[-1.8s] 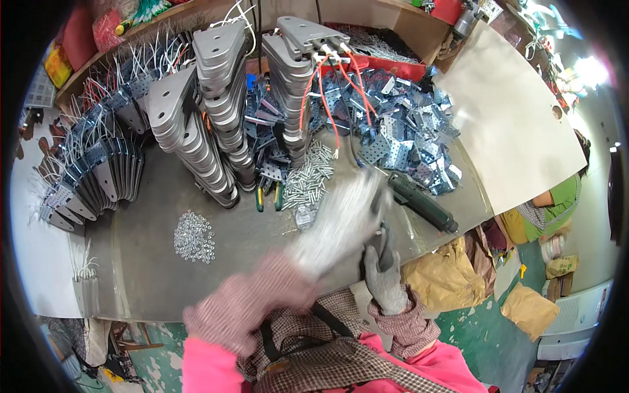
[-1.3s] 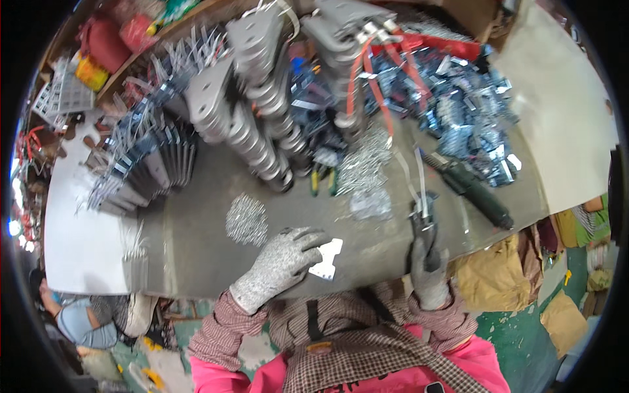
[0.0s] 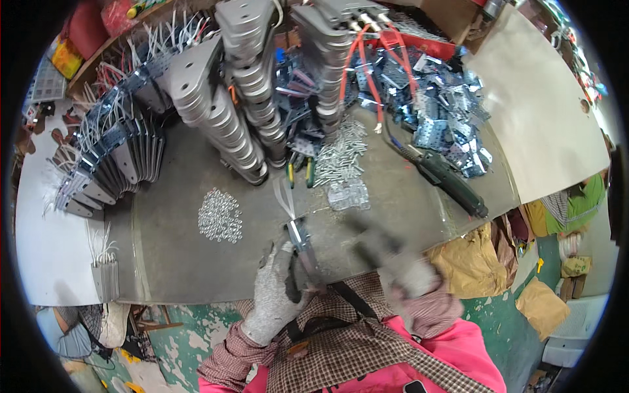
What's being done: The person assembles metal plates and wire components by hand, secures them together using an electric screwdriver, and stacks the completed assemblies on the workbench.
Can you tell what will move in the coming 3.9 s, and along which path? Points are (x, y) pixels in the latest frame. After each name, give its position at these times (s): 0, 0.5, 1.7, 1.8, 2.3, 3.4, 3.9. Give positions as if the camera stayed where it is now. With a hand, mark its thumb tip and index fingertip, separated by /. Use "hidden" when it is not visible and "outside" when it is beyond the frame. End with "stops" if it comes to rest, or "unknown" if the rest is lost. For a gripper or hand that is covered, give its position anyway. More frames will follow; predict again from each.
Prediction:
dark green electric screwdriver: (449, 183) (486, 173) (400, 203) stops
triangular metal plate with white wires: (305, 253) (326, 253) (327, 259) (327, 259) (327, 259) (324, 257) (320, 262)
bluish perforated metal bracket: (302, 233) (322, 232) (320, 234) (320, 234) (320, 234) (318, 236) (312, 237)
bluish perforated metal bracket: (293, 235) (317, 234) (314, 236) (314, 236) (314, 236) (314, 238) (305, 242)
left hand: (315, 277)/(296, 239) (335, 285)/(311, 240) (259, 224)/(244, 187) (259, 229)/(244, 197) (286, 250)/(277, 235) (317, 266)/(316, 250) (308, 268)/(296, 239)
right hand: (362, 247)/(357, 217) (482, 193)/(476, 180) (429, 186)/(410, 160) (430, 186)/(411, 161) (428, 184)/(409, 162) (429, 184)/(413, 178) (421, 184)/(405, 174)

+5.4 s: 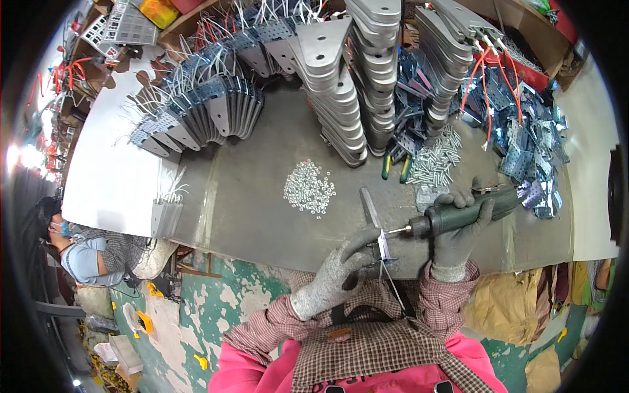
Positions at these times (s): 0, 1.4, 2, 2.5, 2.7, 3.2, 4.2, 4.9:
dark green electric screwdriver: (462, 213) (458, 214) (457, 213) (453, 221) (459, 218) (516, 193) (523, 217) (523, 217)
triangular metal plate with white wires: (375, 224) (371, 223) (369, 221) (360, 225) (371, 224) (385, 223) (214, 113) (214, 113)
triangular metal plate with white wires: hidden hidden hidden hidden hidden hidden (163, 209) (386, 233)
bluish perforated metal bracket: (385, 248) (380, 248) (379, 244) (370, 253) (379, 252) (403, 222) (226, 82) hidden
bluish perforated metal bracket: (379, 250) (375, 251) (373, 247) (360, 258) (369, 254) hidden hidden hidden
bluish perforated metal bracket: hidden hidden hidden hidden hidden hidden (483, 226) (477, 207)
left hand: (359, 267)/(371, 255) (378, 266)/(374, 226) (375, 261)/(366, 225) (355, 253)/(366, 244) (367, 250)/(371, 240) (368, 234)/(382, 216) (176, 199)/(155, 200) (397, 261)/(396, 208)
right hand: (494, 202)/(480, 178) (485, 198)/(468, 181) (482, 198)/(466, 181) (481, 210)/(459, 203) (487, 210)/(471, 194) (533, 219)/(541, 195) (500, 224)/(499, 208) (490, 212)/(487, 199)

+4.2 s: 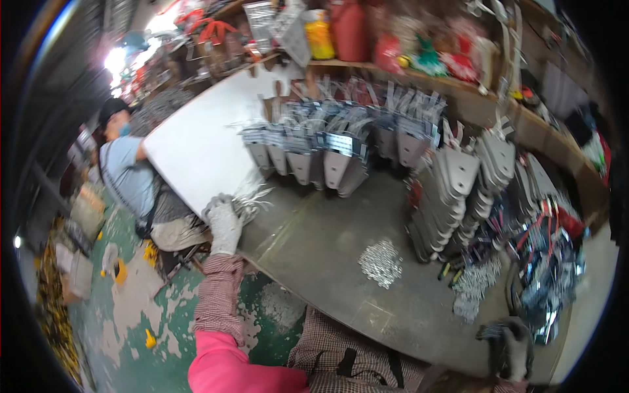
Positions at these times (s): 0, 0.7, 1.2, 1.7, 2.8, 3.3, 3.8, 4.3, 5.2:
triangular metal plate with white wires: (228, 211) (416, 319) (418, 319) (427, 318) (431, 316) (433, 317) (483, 355) (475, 353) (423, 334)
bluish perforated metal bracket: (488, 333) (488, 318) (435, 324) (444, 321) (446, 320) (453, 312) (469, 328) (482, 342) (432, 308)
left hand: (244, 211)/(225, 198) (415, 343)/(431, 302) (413, 342)/(436, 299) (423, 340)/(439, 297) (427, 339)/(453, 298) (429, 336)/(455, 295) (502, 328)/(503, 320) (452, 313)/(474, 298) (412, 313)/(413, 297)
right hand: (502, 333)/(505, 321) (498, 322)/(499, 312) (442, 332)/(455, 307) (477, 295)/(482, 280) (481, 276)/(486, 267) (442, 334)/(440, 320) (468, 354)/(479, 344) (468, 352)/(487, 333) (426, 338)/(430, 311)

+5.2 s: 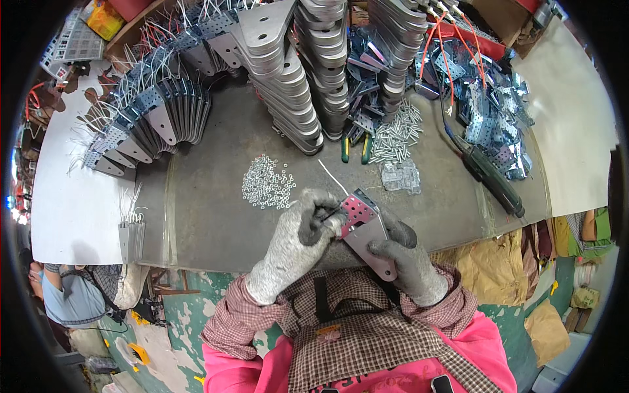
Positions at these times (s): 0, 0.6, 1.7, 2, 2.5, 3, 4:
dark green electric screwdriver: (491, 180) (491, 180) (449, 192) (446, 193) (450, 190) (447, 191) (446, 195)
triangular metal plate with white wires: (371, 241) (355, 234) (364, 239) (361, 242) (367, 242) stops
bluish perforated metal bracket: (366, 201) (351, 213) (358, 217) (356, 220) (364, 216) stops
left hand: (339, 223)/(329, 204) (357, 268)/(346, 219) (369, 270)/(348, 219) (362, 274)/(343, 227) (290, 202)/(292, 188) (362, 245)/(347, 236) (361, 248)/(361, 225)
right hand: (375, 247)/(364, 206) (375, 256)/(366, 225) (481, 178)/(467, 161) (476, 177)/(461, 159) (475, 175)/(458, 146) (476, 174)/(459, 148) (476, 174)/(462, 171)

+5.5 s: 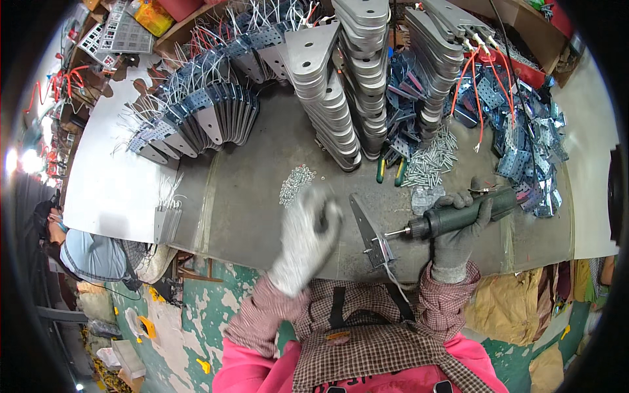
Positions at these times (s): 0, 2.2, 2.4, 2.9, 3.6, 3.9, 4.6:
dark green electric screwdriver: (462, 214) (455, 212) (457, 208) (506, 201) (512, 206) stops
triangular metal plate with white wires: (368, 231) (360, 231) (362, 230) (377, 230) (290, 163) (206, 127) (200, 127)
bluish perforated metal bracket: (385, 249) (370, 256) (373, 257) (391, 247) (290, 141) (194, 109) (188, 108)
bluish perforated metal bracket: (375, 253) (357, 262) (359, 260) hidden hidden hidden hidden
left hand: (336, 209)/(332, 195) (356, 262)/(355, 251) (355, 258)/(355, 245) (377, 239)/(389, 215) (305, 194)/(282, 172) (223, 130)/(198, 132) (176, 219)/(164, 212)
right hand: (487, 202)/(475, 183) (480, 211)/(457, 200) (485, 208)/(462, 190) (533, 195)/(537, 179) (537, 160)/(542, 146) (536, 152)/(541, 138) (470, 225)/(468, 214)

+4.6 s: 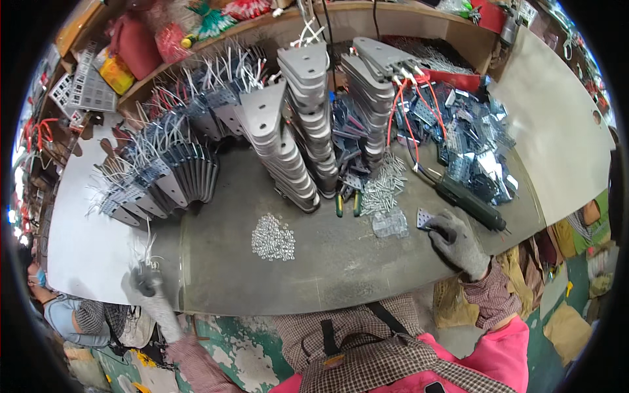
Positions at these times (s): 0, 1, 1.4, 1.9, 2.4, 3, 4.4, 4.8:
triangular metal plate with white wires: (146, 280) (365, 259) (366, 261) (365, 260) (367, 260) (437, 262) (370, 284) (362, 268)
bluish perforated metal bracket: (426, 220) (385, 253) (383, 260) (385, 251) (384, 243) (436, 241) (362, 251) (357, 249)
bluish perforated metal bracket: hidden hidden hidden hidden hidden hidden (353, 264) (349, 251)
left hand: (157, 275)/(145, 270) (378, 281)/(367, 229) (379, 281)/(367, 231) (383, 281)/(369, 228) (377, 278)/(376, 228) (449, 152)/(440, 139) (346, 267)/(335, 251) (352, 283)/(350, 258)
right hand: (435, 234)/(430, 225) (397, 184)/(394, 175) (381, 242)/(379, 233) (405, 195)/(401, 187) (387, 277)/(373, 267) (429, 270)/(438, 247) (375, 283)/(358, 255) (362, 283)/(365, 251)

